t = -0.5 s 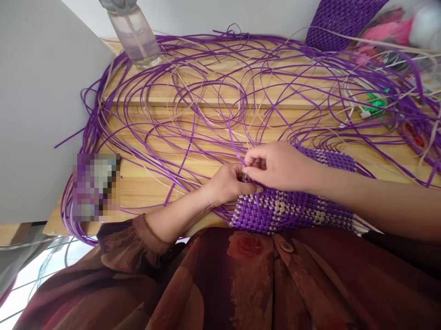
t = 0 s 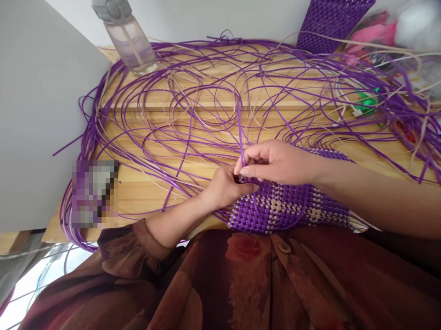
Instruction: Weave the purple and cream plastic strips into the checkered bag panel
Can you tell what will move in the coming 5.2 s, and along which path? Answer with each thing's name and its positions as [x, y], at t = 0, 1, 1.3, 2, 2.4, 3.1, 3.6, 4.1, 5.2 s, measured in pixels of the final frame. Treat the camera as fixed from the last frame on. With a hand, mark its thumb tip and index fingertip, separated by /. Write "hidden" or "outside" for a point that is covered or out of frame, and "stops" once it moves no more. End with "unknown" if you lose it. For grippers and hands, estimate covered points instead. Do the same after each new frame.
purple and cream checkered woven panel: [291, 197] [289, 193] [291, 196] [292, 195] [291, 190] [290, 188] [289, 188] [289, 189] [290, 193]
long purple plastic weaving strip: [243, 156] [262, 143] [288, 151] [279, 145] [260, 177] [257, 178] [257, 178] [258, 179] [284, 165]
left hand: [259, 188]/[256, 181] [264, 189]/[254, 182] [264, 189]/[253, 181] [263, 185]/[253, 179] [261, 179]/[250, 176] stops
right hand: [245, 175]/[241, 176] [250, 155]/[265, 155] [263, 159]/[280, 167] [277, 162]/[280, 147] [264, 179]/[262, 183] [259, 179]/[260, 181] [258, 181]/[264, 184] [261, 183]/[267, 187] [256, 178]/[262, 182]

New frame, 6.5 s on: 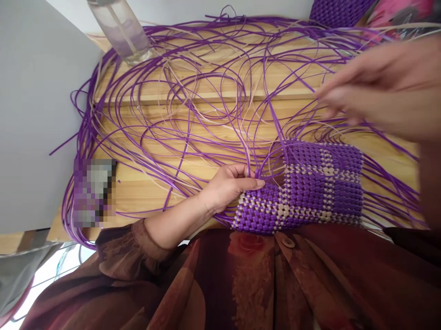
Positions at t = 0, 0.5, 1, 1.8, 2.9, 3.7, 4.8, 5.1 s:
purple and cream checkered woven panel: [298, 191] [298, 190] [298, 190] [298, 192] [296, 199] [294, 200] [294, 195] [292, 199]
long purple plastic weaving strip: hidden [282, 194] [273, 220] [257, 174] [244, 171] [213, 180] [236, 43] [239, 170]
left hand: [268, 183]/[254, 183] [268, 184]/[255, 183] [267, 184]/[255, 181] [270, 186]/[259, 182] [265, 184]/[260, 182] [266, 183]/[261, 175] [267, 182]/[257, 182] [266, 183]/[259, 179]

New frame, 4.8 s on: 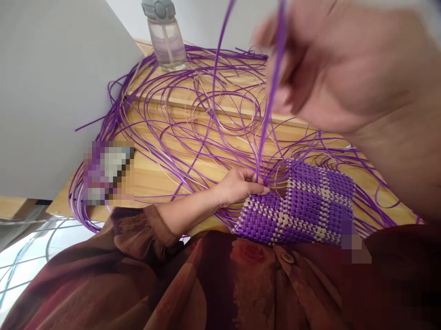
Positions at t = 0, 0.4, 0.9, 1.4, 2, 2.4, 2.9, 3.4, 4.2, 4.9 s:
long purple plastic weaving strip: [275, 78] [253, 174] [255, 177] [250, 175] [244, 173] [239, 172] [237, 170] [250, 182] [256, 186] [274, 195]
left hand: [274, 191]/[264, 190] [273, 191]/[265, 187] [273, 192]/[266, 186] [275, 190]/[261, 189] [270, 187]/[262, 182] [269, 184]/[261, 176] [267, 184]/[260, 174] [258, 189]/[245, 190] [257, 185]/[248, 184] [264, 189]/[249, 188]
right hand: [266, 166]/[258, 166] [256, 174]/[259, 179] [261, 185]/[263, 186] unknown

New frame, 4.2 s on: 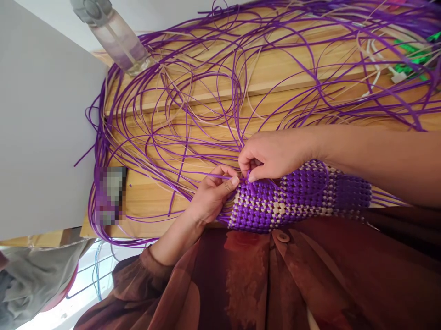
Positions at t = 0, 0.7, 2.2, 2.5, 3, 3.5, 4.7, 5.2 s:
long purple plastic weaving strip: [244, 179] [260, 189] [261, 196] [257, 194] [258, 191] [243, 161] [250, 151] [240, 158]
left hand: [242, 179]/[236, 179] [251, 182]/[238, 183] [253, 181]/[250, 180] [256, 181]/[248, 181] [258, 180]/[250, 180] [257, 178]/[251, 180] [254, 187]/[251, 181] [248, 191]/[242, 185]
right hand: [253, 177]/[251, 181] [264, 184]/[254, 181] [265, 206]/[267, 208] [253, 204]/[262, 206] [255, 182]/[262, 188] [242, 165]/[249, 167] [249, 133]/[259, 148] [240, 168]/[243, 167]

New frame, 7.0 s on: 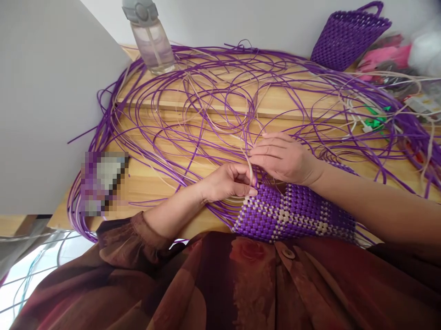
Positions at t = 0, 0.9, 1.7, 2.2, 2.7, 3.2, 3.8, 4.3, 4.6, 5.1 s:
long purple plastic weaving strip: [252, 159] [264, 182] [258, 205] [287, 220] [258, 160] [265, 160] [260, 149] [268, 141] [288, 153] [294, 145]
right hand: [260, 163]/[248, 164] [269, 182]/[273, 189] [253, 189]/[240, 182] [290, 217]/[296, 224] [261, 172]/[254, 173] [258, 167]/[266, 170] [244, 172]/[251, 176] [251, 161]/[262, 162] [263, 168]/[273, 170] [260, 162]/[274, 168]

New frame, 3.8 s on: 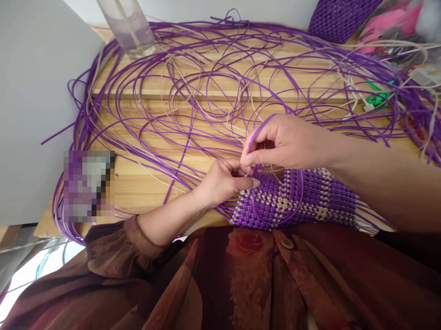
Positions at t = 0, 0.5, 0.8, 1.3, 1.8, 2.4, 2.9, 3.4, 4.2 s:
long purple plastic weaving strip: [256, 136] [264, 126] [286, 139] [293, 129] [277, 153] [263, 175] [263, 178] [264, 179] [276, 187]
left hand: [265, 185]/[253, 181] [265, 184]/[253, 178] [264, 185]/[254, 174] [264, 184]/[251, 173] [264, 182]/[249, 175] [257, 176]/[252, 178] [266, 178]/[254, 183] stops
right hand: [240, 163]/[247, 167] [247, 150]/[259, 150] [260, 157]/[271, 158] [257, 151]/[271, 156] unknown

